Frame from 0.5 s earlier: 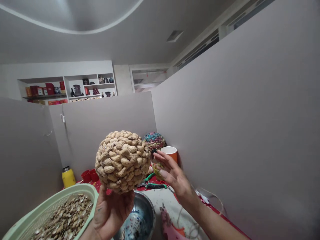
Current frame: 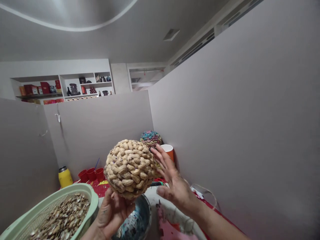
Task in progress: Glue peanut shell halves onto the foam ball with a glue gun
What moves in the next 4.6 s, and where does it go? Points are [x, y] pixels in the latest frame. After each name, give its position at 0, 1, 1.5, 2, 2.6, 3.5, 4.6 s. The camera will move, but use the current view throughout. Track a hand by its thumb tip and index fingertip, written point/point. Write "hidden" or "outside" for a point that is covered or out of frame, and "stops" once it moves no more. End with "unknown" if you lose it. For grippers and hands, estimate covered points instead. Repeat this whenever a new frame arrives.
foam ball covered in plain peanut shells: [130, 168] [136, 178] [137, 185] [134, 195] [132, 199] [129, 207] [129, 205]
left hand: [115, 186]/[126, 180] [115, 208]/[122, 201] [115, 233]/[105, 201] [129, 229]/[110, 187] [127, 232]/[112, 195] [125, 233]/[111, 198] [126, 223]/[117, 195]
right hand: [161, 189]/[158, 147] [155, 171]/[145, 162] [152, 170]/[139, 178] [148, 176]/[136, 185] [144, 176]/[140, 179] [144, 186]/[141, 184] [143, 186]/[138, 188]

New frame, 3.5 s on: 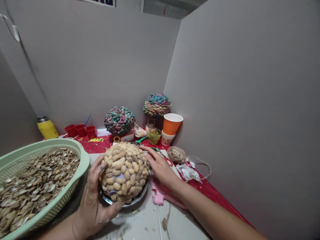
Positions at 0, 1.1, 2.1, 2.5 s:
pink glue gun: [161, 193] [161, 193] [159, 190] [214, 161]
left hand: [120, 198]/[103, 165] [120, 188]/[113, 162] [105, 182]/[99, 157] [106, 181]/[100, 156]
right hand: [144, 152]/[138, 148] [144, 153]/[135, 152] [168, 196]/[162, 183] [208, 175]/[194, 166]

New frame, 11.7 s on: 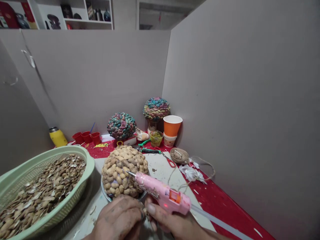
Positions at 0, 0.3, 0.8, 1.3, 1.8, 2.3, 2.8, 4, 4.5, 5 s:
pink glue gun: [160, 192] [165, 191] [165, 198] [170, 209] [171, 211] [172, 214] hidden [145, 204] stops
peanut shell half: [145, 211] [144, 206] [148, 220] [149, 228] [150, 233] [150, 236] [116, 197] [109, 187] stops
left hand: [138, 217]/[149, 219] [141, 212]/[137, 207] [148, 215]/[142, 213] [151, 222]/[146, 219] [147, 226]/[143, 218] [147, 229]/[144, 219] [114, 192]/[112, 183] [106, 186]/[101, 179] stops
right hand: [146, 204]/[152, 223] [151, 201]/[149, 215] [148, 209]/[151, 218] [147, 213]/[154, 217] unknown

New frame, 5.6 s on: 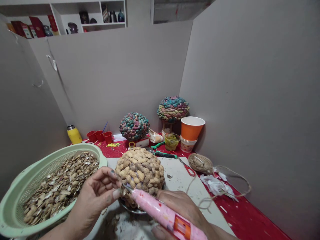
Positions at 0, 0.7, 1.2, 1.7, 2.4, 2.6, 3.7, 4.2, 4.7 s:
pink glue gun: [164, 213] [164, 215] [164, 215] [164, 215] [163, 218] [163, 218] [163, 220] [163, 219] [164, 218]
peanut shell half: [122, 191] [121, 189] [120, 188] [119, 186] [119, 185] [119, 187] [120, 186] [121, 188] [121, 188]
right hand: [150, 221]/[166, 227] [157, 228]/[167, 226] [157, 227]/[164, 226] [159, 228]/[167, 228] [159, 234]/[167, 229] [158, 232]/[167, 229] [159, 231]/[168, 231] [158, 235]/[167, 231] [158, 235]/[167, 230]

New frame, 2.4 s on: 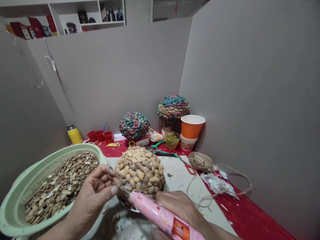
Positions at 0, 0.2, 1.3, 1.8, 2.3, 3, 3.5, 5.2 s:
pink glue gun: [162, 217] [162, 217] [162, 219] [162, 218] [163, 217] [166, 217] [164, 217] [192, 194]
left hand: [118, 187]/[112, 176] [118, 190]/[113, 177] [118, 188]/[114, 182] [118, 190]/[113, 180] [118, 191]/[113, 182] [119, 190]/[113, 181] [120, 190]/[114, 181] [114, 185]/[105, 175]
right hand: [157, 233]/[166, 228] [157, 231]/[166, 228] [157, 230]/[167, 230] [156, 234]/[166, 229] [156, 234]/[166, 229] [157, 233]/[169, 228] [155, 233]/[169, 229] [173, 192]/[161, 195]

